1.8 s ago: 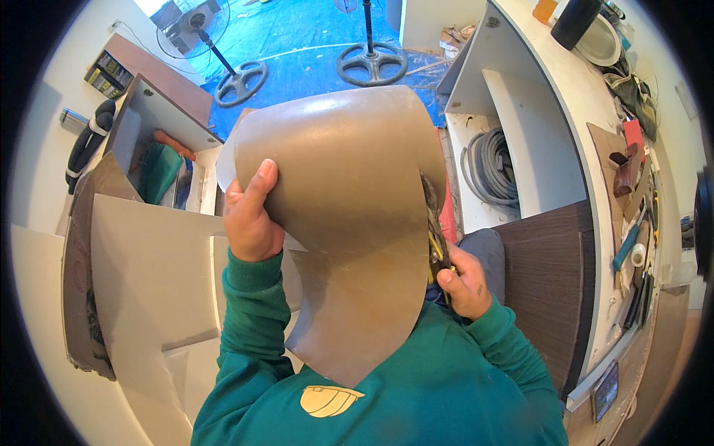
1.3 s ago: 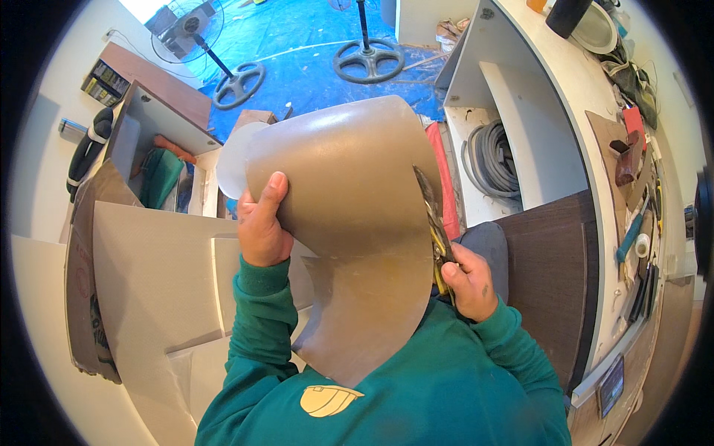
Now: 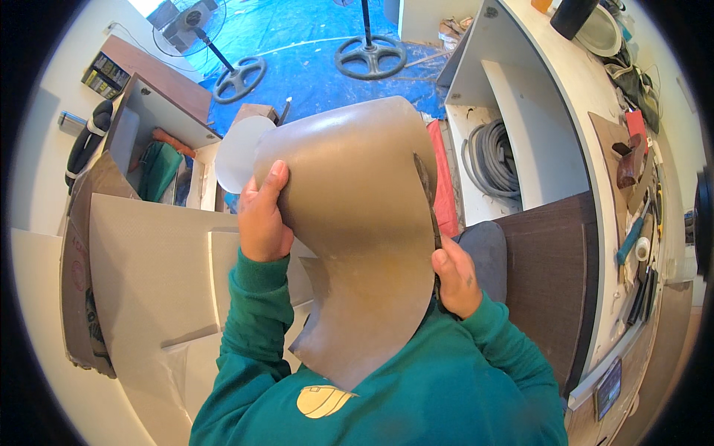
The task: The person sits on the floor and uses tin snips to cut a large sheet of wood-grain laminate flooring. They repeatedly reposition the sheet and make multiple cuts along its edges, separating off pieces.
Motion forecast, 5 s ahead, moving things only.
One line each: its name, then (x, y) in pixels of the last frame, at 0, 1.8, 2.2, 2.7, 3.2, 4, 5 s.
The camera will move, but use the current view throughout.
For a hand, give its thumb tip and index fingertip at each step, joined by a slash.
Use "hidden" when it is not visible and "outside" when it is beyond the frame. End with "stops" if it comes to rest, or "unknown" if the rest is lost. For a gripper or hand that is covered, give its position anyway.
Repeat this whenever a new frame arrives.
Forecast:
brown wood-grain laminate sheet: (351, 221) (351, 228) (351, 225) (350, 219) (351, 175) (330, 174) (315, 199)
yellow-handled tin snips: (433, 223) (425, 235) (423, 230) (423, 224) (417, 160) (428, 211) (473, 229)
left hand: (277, 162)/(288, 151) (271, 184)/(278, 162) (269, 181)/(276, 160) (273, 174)/(281, 155) (284, 90)/(296, 87) (251, 163)/(263, 143) (225, 193)/(242, 175)
right hand: (436, 251)/(424, 245) (433, 266)/(423, 267) (433, 261)/(420, 262) (430, 252)/(421, 249) (428, 157)/(416, 174) (437, 238)/(416, 222) (480, 266)/(459, 243)

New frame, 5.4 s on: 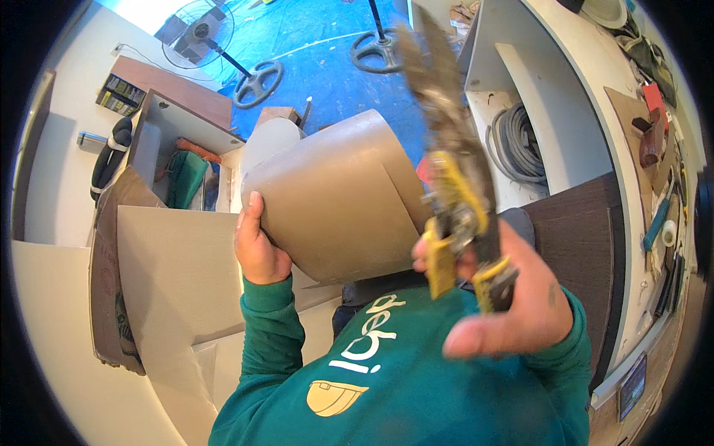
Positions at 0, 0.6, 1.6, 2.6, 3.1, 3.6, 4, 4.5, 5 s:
brown wood-grain laminate sheet: (335, 201) (345, 174) (334, 203) (330, 201) (339, 198) (347, 204) (345, 199) (356, 196) (355, 207)
yellow-handled tin snips: (457, 190) (240, 294) (525, 211) (464, 231) (465, 225) (477, 231) (492, 237) (565, 150) (605, 41)
left hand: (254, 194)/(270, 178) (266, 186)/(287, 172) (248, 183)/(266, 170) (249, 175)/(269, 165) (256, 170)/(277, 163) (264, 179)/(282, 167) (259, 182)/(275, 170) (271, 176)/(286, 164) (271, 195)/(283, 182)
right hand: (457, 342)/(434, 216) outside/(344, 271) (512, 234)/(525, 213) (476, 256)/(493, 228) (474, 255)/(492, 226) (478, 258)/(502, 225) (491, 267)/(520, 236) (546, 186)/(571, 156) (593, 49)/(613, 42)

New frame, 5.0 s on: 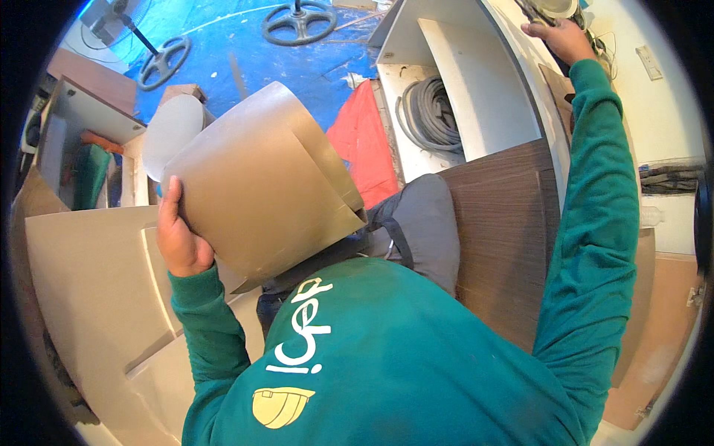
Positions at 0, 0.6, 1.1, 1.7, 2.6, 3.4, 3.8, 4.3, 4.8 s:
brown wood-grain laminate sheet: (262, 184) (259, 185) (264, 177) (276, 144) (327, 133) (408, 86) (425, 64) (435, 58) (431, 53)
yellow-handled tin snips: (541, 22) (530, 39) (539, 56) stops
left hand: (171, 181)/(183, 164) (166, 186)/(181, 169) (162, 175)/(175, 158) (138, 123)/(151, 104) (248, 44)/(261, 42) (351, 33)/(353, 36) outside outside outside
right hand: (527, 27)/(549, 25) (521, 48)/(545, 54) (534, 10)/(551, 8) (383, 178)/(365, 170) (463, 172)/(463, 176) (525, 128)/(520, 129) (524, 122)/(519, 117) (526, 120)/(519, 108) (531, 120)/(523, 104)

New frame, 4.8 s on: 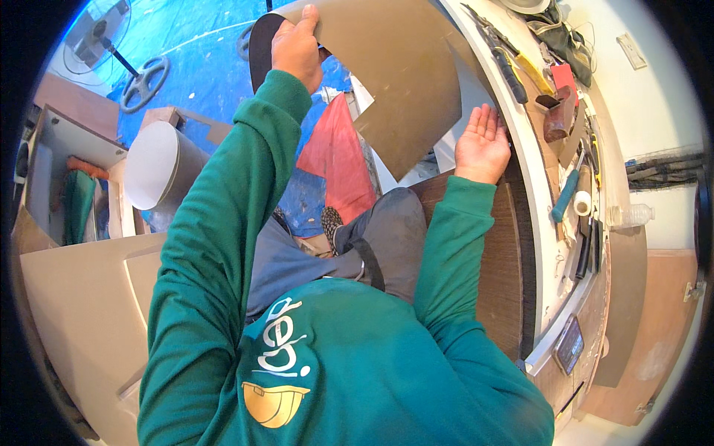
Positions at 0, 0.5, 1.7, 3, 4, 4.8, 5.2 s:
brown wood-grain laminate sheet: (390, 67) (395, 76) (358, 105) (317, 153) (238, 195) (219, 185) (190, 151)
yellow-handled tin snips: (511, 58) (511, 58) (511, 58) (511, 58) (511, 58) (502, 26) outside
left hand: (307, 10)/(317, 8) (315, 18)/(325, 16) (299, 69)/(309, 59) (259, 163)/(274, 139) (187, 247)/(179, 202) (175, 226)/(173, 190) (145, 215)/(136, 173)
right hand: (506, 128)/(497, 112) (512, 127)/(503, 113) (506, 150)/(491, 144) (458, 189)/(461, 183) (491, 37)/(521, 24) (507, 53)/(526, 39) (464, 40)/(439, 4)

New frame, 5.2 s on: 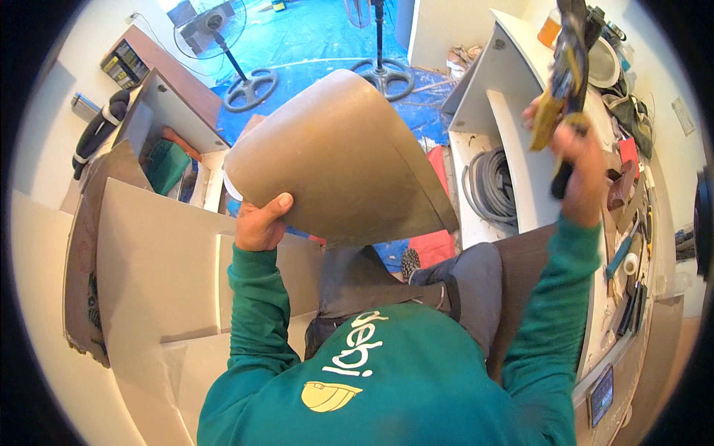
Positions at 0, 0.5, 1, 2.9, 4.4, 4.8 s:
brown wood-grain laminate sheet: (340, 162) (320, 151) (322, 161) (356, 220) (367, 227) (368, 226)
yellow-handled tin snips: (567, 84) (449, 216) (443, 218) (435, 241) (448, 248) (450, 251)
left hand: (285, 198)/(280, 162) (247, 182)/(244, 142) (242, 178)/(246, 141) (313, 247)/(319, 217) (327, 258)/(326, 229) (327, 259)/(329, 233)
right hand: (560, 130)/(545, 96) (451, 256)/(444, 224) (451, 258)/(449, 228) (433, 273)/(427, 255) (460, 264)/(436, 261) (463, 267)/(441, 268)

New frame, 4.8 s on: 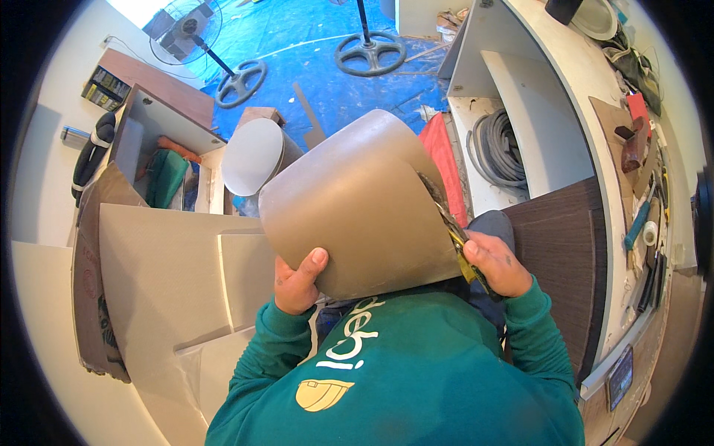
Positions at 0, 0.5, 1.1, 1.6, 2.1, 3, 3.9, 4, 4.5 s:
brown wood-grain laminate sheet: (357, 210) (364, 221) (355, 200) (359, 220) (364, 223) (348, 161) (341, 210) (343, 212) (350, 218)
yellow-handled tin snips: (452, 227) (447, 227) (465, 213) (454, 213) (450, 200) (462, 184) (452, 215) (432, 231) (440, 228)
left hand: (317, 251)/(318, 222) (314, 248)/(323, 229) (297, 208)/(302, 188) (319, 191)/(313, 165) (314, 202)/(323, 176) (296, 150)/(304, 157) (315, 227)/(324, 236) (317, 234)/(326, 243) (322, 237)/(330, 243)
right hand: (466, 245)/(445, 246) (461, 244)/(442, 250) (481, 223)/(455, 232) (474, 218)/(437, 233) (471, 202)/(429, 215) (481, 186)/(435, 196) (480, 223)/(429, 232) (461, 242)/(414, 249) (467, 240)/(421, 248)

